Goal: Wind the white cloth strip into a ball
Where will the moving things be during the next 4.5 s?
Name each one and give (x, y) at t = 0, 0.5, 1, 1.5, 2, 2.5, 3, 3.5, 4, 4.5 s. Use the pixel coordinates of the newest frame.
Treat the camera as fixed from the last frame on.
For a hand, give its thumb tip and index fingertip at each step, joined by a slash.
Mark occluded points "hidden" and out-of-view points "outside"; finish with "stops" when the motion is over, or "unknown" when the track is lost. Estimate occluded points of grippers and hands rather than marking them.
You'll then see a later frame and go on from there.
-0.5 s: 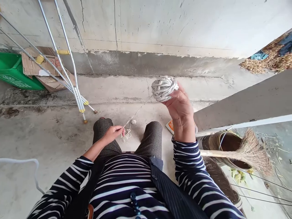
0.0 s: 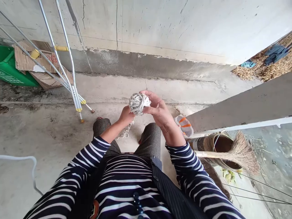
ball of white cloth strip: (139, 103) (136, 112) (135, 118) (131, 124) (152, 104) (177, 87) (192, 74) (147, 93) (191, 67) (153, 90)
loose tangled white cloth strip: (126, 129) (129, 126) (122, 127) (123, 130) (127, 126) (125, 126) (124, 125) (131, 123) (128, 128) (124, 129)
left hand: (142, 109)/(142, 109) (133, 125)/(131, 134) (128, 111)/(126, 118) (132, 113)/(129, 117) (131, 123)/(130, 126) (125, 118)/(125, 122) (123, 118)/(125, 119) (142, 109)/(142, 114) (127, 126)/(127, 131) (130, 111)/(132, 106)

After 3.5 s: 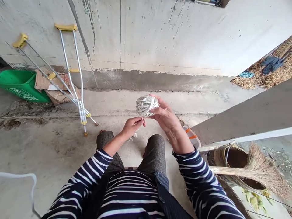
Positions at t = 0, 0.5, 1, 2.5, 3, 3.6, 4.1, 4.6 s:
ball of white cloth strip: (147, 106) (182, 83) (152, 103) (150, 107) (150, 109) (135, 133) (148, 131) (168, 134)
loose tangled white cloth strip: (134, 134) (131, 140) (127, 141) (130, 138) (133, 140) (124, 138) (131, 136) (131, 135)
left hand: (144, 120)/(144, 125) (130, 138)/(130, 143) (133, 123)/(135, 118) (135, 123)/(135, 129) (137, 136)/(135, 145) (133, 124)/(132, 129) (132, 130)/(133, 134) (131, 131)/(131, 131)
right hand: (151, 110)/(149, 95) (185, 91)/(188, 76) (155, 108)/(157, 94) (150, 113)/(154, 99) (145, 114)/(149, 104) (138, 142)/(137, 126) (151, 139)/(150, 123) (173, 139)/(167, 119)

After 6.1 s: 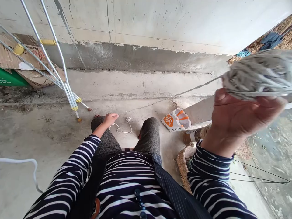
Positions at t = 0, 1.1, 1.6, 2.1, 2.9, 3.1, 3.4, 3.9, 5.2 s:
ball of white cloth strip: (259, 74) (169, 82) (224, 51) (229, 44) (140, 103) (136, 109) (143, 96) hidden (190, 69)
left hand: (120, 116)/(119, 118) (130, 114)/(130, 121) (121, 119)/(120, 125) (121, 114)/(123, 113) (123, 101)/(125, 104) (122, 102)/(124, 105) (129, 116)/(130, 122) (130, 117)/(128, 124) (127, 119)/(127, 120)
right hand: (254, 91)/(261, 75) (178, 87)/(179, 74) (222, 66)/(226, 44) (216, 62)/(228, 32) (147, 110)/(140, 88) (144, 117)/(135, 93) (143, 103)/(145, 91) unknown

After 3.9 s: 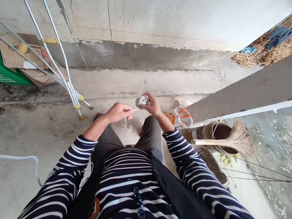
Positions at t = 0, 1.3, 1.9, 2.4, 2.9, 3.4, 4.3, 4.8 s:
ball of white cloth strip: hidden (191, 62) (206, 59) (209, 58) (263, 55) (183, 68) (149, 97) (139, 114)
loose tangled white cloth strip: (128, 123) (126, 122) (123, 120) (134, 139) (105, 111) (120, 117) (124, 117) (121, 119)
left hand: (131, 113)/(129, 120) (128, 116)/(129, 117) (126, 112)/(125, 116) (131, 145)/(130, 143) (101, 102)/(104, 106) (117, 104)/(117, 99) (138, 88)/(139, 93) (127, 87)/(129, 94)

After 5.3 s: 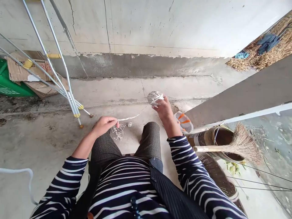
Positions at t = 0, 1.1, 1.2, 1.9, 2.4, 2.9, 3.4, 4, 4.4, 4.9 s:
ball of white cloth strip: (155, 98) (133, 118) (135, 116) (139, 96) (126, 99) (130, 116) (132, 123) (137, 128) (161, 105) (188, 86)
loose tangled white cloth strip: (118, 130) (122, 132) (123, 133) (120, 134) (116, 133) (126, 131) (117, 134) (118, 133) (118, 130) (120, 122)
left hand: (118, 121)/(118, 127) (132, 119)/(129, 123) (132, 118)/(129, 122) (122, 129)/(123, 133) (120, 112)/(120, 108) (129, 123)/(130, 131) (121, 119)/(121, 126) (129, 122)/(127, 126) (121, 125)/(121, 129) (118, 110)/(121, 114)
right hand: (156, 102)/(159, 96) (139, 123)/(134, 110) (141, 120)/(136, 108) (143, 108)/(145, 84) (129, 112)/(131, 88) unknown

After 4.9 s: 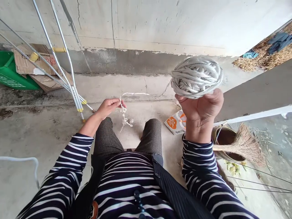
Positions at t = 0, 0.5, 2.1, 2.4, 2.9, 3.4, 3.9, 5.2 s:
ball of white cloth strip: (197, 77) (155, 91) (191, 120) (187, 113) (149, 109) (152, 101) (156, 102) (149, 91)
loose tangled white cloth strip: (124, 116) (127, 122) hidden (125, 111) (140, 119) (136, 113) (129, 118) (129, 119)
left hand: (123, 103)/(124, 107) (137, 101)/(138, 101) unknown
right hand: (200, 88)/(200, 55) (161, 97)/(155, 83) (193, 131)/(198, 102) (192, 123)/(197, 99) (155, 115)/(151, 101) (156, 107)/(155, 94) (161, 107)/(155, 94) (148, 97)/(152, 83)

